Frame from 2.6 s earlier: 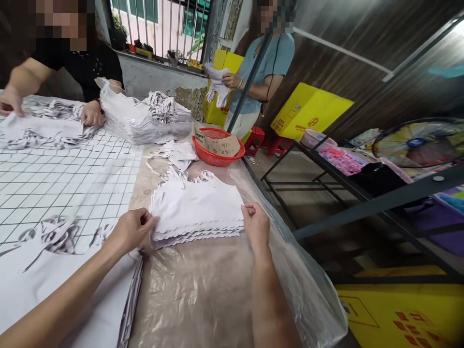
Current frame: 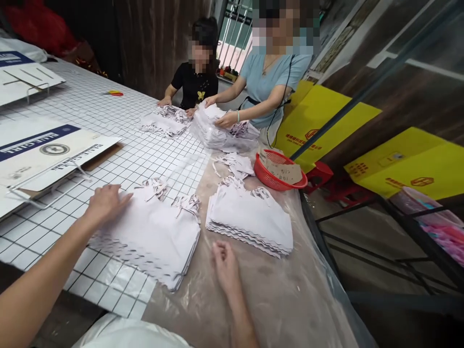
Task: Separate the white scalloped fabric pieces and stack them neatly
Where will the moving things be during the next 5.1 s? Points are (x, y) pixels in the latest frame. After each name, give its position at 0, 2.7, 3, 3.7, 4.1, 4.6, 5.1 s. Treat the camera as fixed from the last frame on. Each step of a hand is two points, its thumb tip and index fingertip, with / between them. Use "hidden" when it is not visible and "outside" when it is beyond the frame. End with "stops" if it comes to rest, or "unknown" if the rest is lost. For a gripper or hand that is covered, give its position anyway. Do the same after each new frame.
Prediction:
white scalloped fabric piece: (151, 230) (140, 256) (206, 241) (261, 189) (272, 199) (270, 211) (270, 211)
right hand: (218, 242)/(216, 245) (217, 276)/(212, 276) (282, 242)/(274, 242) (289, 201)/(290, 201) (300, 217)/(304, 225) (294, 237)/(296, 247) (294, 239)/(296, 244)

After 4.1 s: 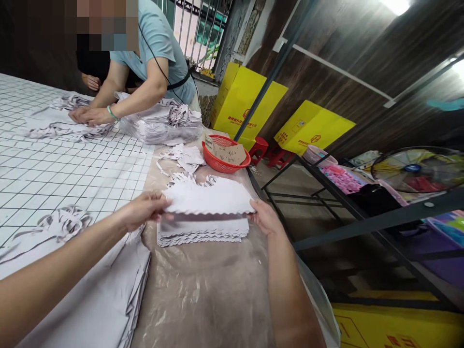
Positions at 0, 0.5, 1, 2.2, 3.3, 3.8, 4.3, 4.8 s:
white scalloped fabric piece: (207, 197) (205, 210) (207, 209) stops
left hand: (177, 201)/(166, 204) (175, 224)/(160, 234) (171, 224)/(158, 229) (176, 189)/(174, 186) (168, 187)/(170, 192) (163, 214)/(159, 215) (167, 202)/(164, 210) (172, 209)/(169, 211)
right hand: (245, 197)/(250, 203) (245, 218)/(248, 225) (246, 218)/(249, 221) (195, 192)/(199, 181) (169, 223)/(176, 198) (182, 218)/(180, 195) (181, 213)/(181, 195) (181, 210)/(180, 194)

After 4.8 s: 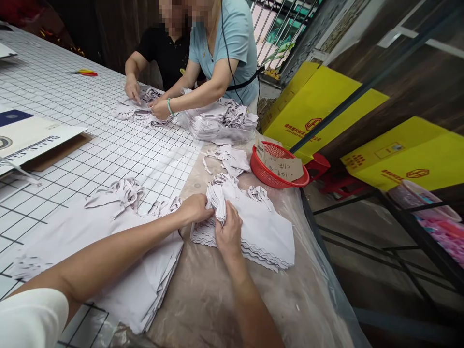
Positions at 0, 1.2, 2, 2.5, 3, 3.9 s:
left hand: (212, 210)/(207, 211) (211, 213)/(209, 207) (213, 215)/(210, 211) (217, 223)/(212, 222) unknown
right hand: (220, 214)/(223, 197) (222, 220)/(220, 200) (231, 205)/(228, 196) (218, 220)/(218, 200) (213, 226)/(214, 203) (262, 205)/(261, 197)

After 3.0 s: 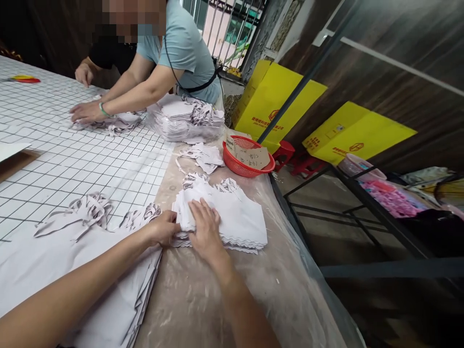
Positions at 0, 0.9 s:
right hand: (190, 225)/(188, 202) (235, 195)/(234, 187)

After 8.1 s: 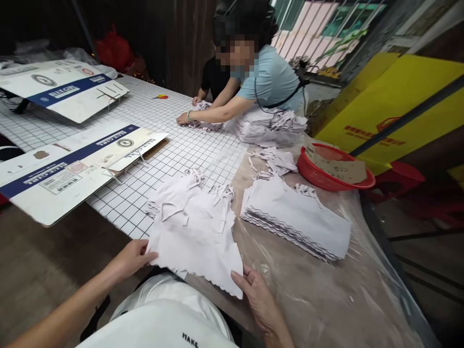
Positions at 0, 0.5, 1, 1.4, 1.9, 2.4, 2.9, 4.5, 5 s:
white scalloped fabric piece: (196, 240) (271, 181) (302, 177) (330, 163) (307, 207) (296, 213) (291, 212) stops
white scalloped fabric piece: hidden (259, 214) (259, 214) (259, 214) (259, 214) (259, 214) (259, 214) (201, 225) (249, 198)
left hand: (162, 254)/(149, 256) (237, 128)/(228, 144) (281, 159)/(279, 154) (297, 149)/(295, 142) (283, 195)/(270, 192) (267, 200)/(259, 201) (287, 207)/(287, 192) unknown
right hand: (231, 271)/(227, 266) (374, 184)/(368, 195) (347, 185)/(346, 184) (389, 180)/(383, 179) (356, 231)/(357, 243) (353, 242)/(358, 241) (328, 217)/(324, 213) (248, 271)/(245, 272) unknown

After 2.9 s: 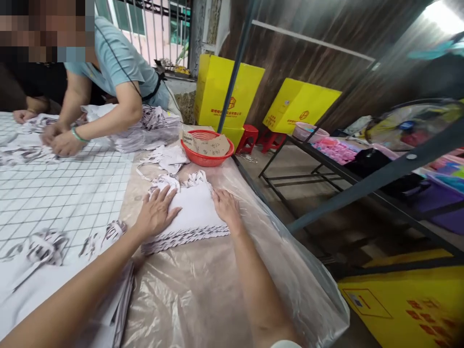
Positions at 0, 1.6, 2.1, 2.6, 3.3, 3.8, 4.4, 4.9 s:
white scalloped fabric piece: (54, 290) outside (53, 274) (118, 183) (185, 165) (186, 203) (190, 208) (190, 208)
right hand: (214, 192)/(214, 189) (144, 346)/(153, 337) unknown

